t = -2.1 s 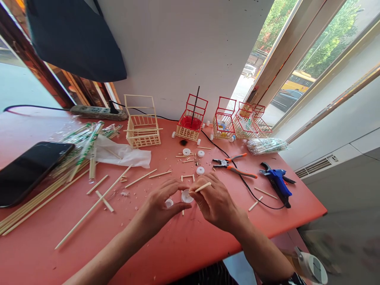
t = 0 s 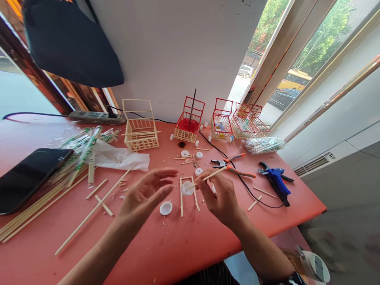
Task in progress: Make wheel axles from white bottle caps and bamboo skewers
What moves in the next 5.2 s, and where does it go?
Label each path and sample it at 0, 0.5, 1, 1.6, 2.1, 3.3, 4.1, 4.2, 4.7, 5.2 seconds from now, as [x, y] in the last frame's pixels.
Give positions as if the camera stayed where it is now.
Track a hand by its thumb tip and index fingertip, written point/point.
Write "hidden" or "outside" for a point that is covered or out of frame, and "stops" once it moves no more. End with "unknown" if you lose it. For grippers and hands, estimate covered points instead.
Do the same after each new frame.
white bottle cap: [188, 188] [199, 173] [200, 168] [183, 185] [182, 190] [190, 187] [200, 172] [197, 175] [191, 171] [190, 171]
short bamboo stick: [209, 176] [215, 163] [224, 162] [213, 185] [208, 191] [206, 174] [223, 165] [222, 168] [216, 176] [215, 178]
right hand: [199, 181]/[198, 186] [212, 162]/[209, 166] [221, 160]/[217, 165] [200, 185]/[196, 188] [195, 192]/[191, 195] [198, 179]/[197, 183] [215, 165]/[212, 171] [212, 169]/[209, 173] [208, 173]/[204, 178] [205, 173]/[201, 177]

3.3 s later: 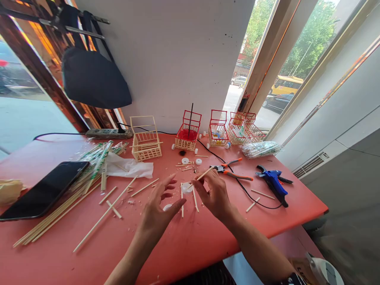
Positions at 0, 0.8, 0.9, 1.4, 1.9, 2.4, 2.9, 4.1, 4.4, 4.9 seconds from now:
white bottle cap: [187, 188] [197, 175] [194, 177] [188, 174] [187, 174] [183, 178] [182, 183] [183, 188] stops
short bamboo stick: [201, 176] [217, 167] [215, 170] [210, 176] [208, 178] [201, 182] [200, 184] stops
left hand: [185, 195]/[175, 176] [198, 181]/[194, 170] [195, 182]/[193, 171] [180, 172]/[191, 170] [179, 171]/[189, 167] [176, 170]/[186, 171] [178, 179]/[185, 179] [179, 185]/[186, 181] [179, 187]/[185, 181] [180, 185]/[188, 184]
right hand: [194, 180]/[194, 184] [209, 168]/[207, 173] [207, 171]/[205, 175] [203, 174]/[199, 179] [200, 175]/[196, 178] [192, 178]/[190, 182] [191, 181]/[190, 186] stops

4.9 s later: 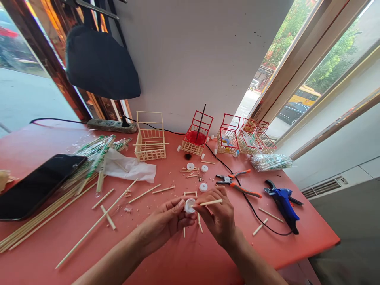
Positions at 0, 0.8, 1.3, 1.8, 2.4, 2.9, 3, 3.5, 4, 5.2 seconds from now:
left hand: [187, 203]/[195, 199] [187, 205]/[196, 204] [184, 199]/[190, 210] stops

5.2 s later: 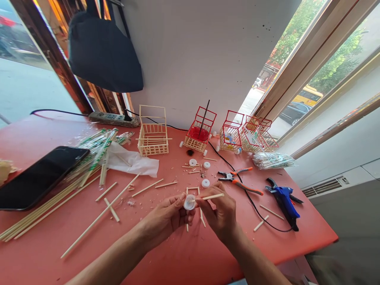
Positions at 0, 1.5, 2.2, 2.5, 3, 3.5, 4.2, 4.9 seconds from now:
white bottle cap: [189, 202] [190, 205] [192, 204] [191, 203] [193, 202] [191, 205] [198, 195] [192, 198]
short bamboo stick: [209, 198] [210, 201] [210, 200] [208, 199] [208, 199] [206, 198] [217, 180] [213, 189]
left hand: [189, 194]/[192, 207] [189, 195]/[192, 211] [195, 213]/[196, 199] [196, 211]/[195, 204] [198, 215]/[195, 194] [194, 209]/[195, 201] [193, 206]/[190, 184] [195, 208]/[191, 185]
right hand: [200, 197]/[199, 205] [202, 202]/[196, 209] [201, 201]/[197, 209] [201, 200]/[197, 208] [201, 200]/[198, 208] [199, 199]/[198, 209] [214, 179]/[209, 187] [206, 192]/[200, 198]

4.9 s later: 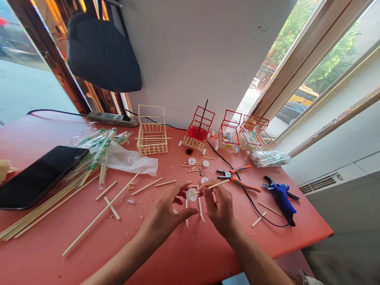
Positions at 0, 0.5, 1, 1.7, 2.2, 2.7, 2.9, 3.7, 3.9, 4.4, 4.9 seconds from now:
short bamboo stick: [213, 186] [208, 192] [210, 192] [204, 195] [204, 193] [202, 195] [204, 193] [204, 193] [205, 192] [204, 194] [212, 195]
left hand: [194, 205]/[191, 183] [191, 200]/[192, 196] [191, 201]/[188, 184] [190, 202]/[191, 190] [193, 203]/[192, 197] [193, 205]/[192, 199] [193, 205]/[193, 192] [194, 205]/[192, 194] [194, 205]/[192, 197] [193, 204]/[193, 198] [186, 186]/[190, 183]
right hand: [205, 189]/[200, 195] [200, 193]/[196, 201] [202, 191]/[197, 197] [196, 195]/[193, 202] [196, 195]/[194, 200] [195, 196]/[194, 203] [197, 195]/[196, 200] [196, 195]/[196, 200] [197, 195]/[197, 201] [196, 195]/[196, 202] [204, 193]/[199, 195]

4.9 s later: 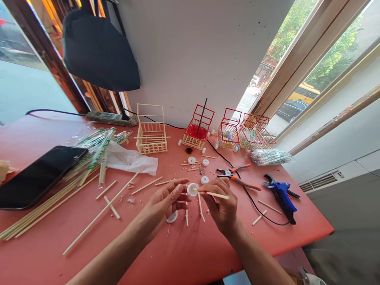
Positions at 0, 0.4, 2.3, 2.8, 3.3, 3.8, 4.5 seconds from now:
white bottle cap: [192, 190] [189, 191] [207, 181] [197, 187] [191, 198] stops
short bamboo stick: [211, 194] [212, 197] [219, 174] [219, 177] [208, 189] stops
left hand: [185, 185]/[190, 181] [183, 184]/[191, 187] [190, 195]/[190, 187] [192, 197]/[190, 183] [191, 203]/[192, 188] [195, 205]/[193, 191] [195, 207]/[194, 194]
right hand: [203, 191]/[198, 193] [202, 196]/[196, 196] [218, 171]/[214, 175] [215, 175]/[211, 182] [199, 191]/[198, 197] [198, 192]/[200, 201] [196, 194]/[200, 202]

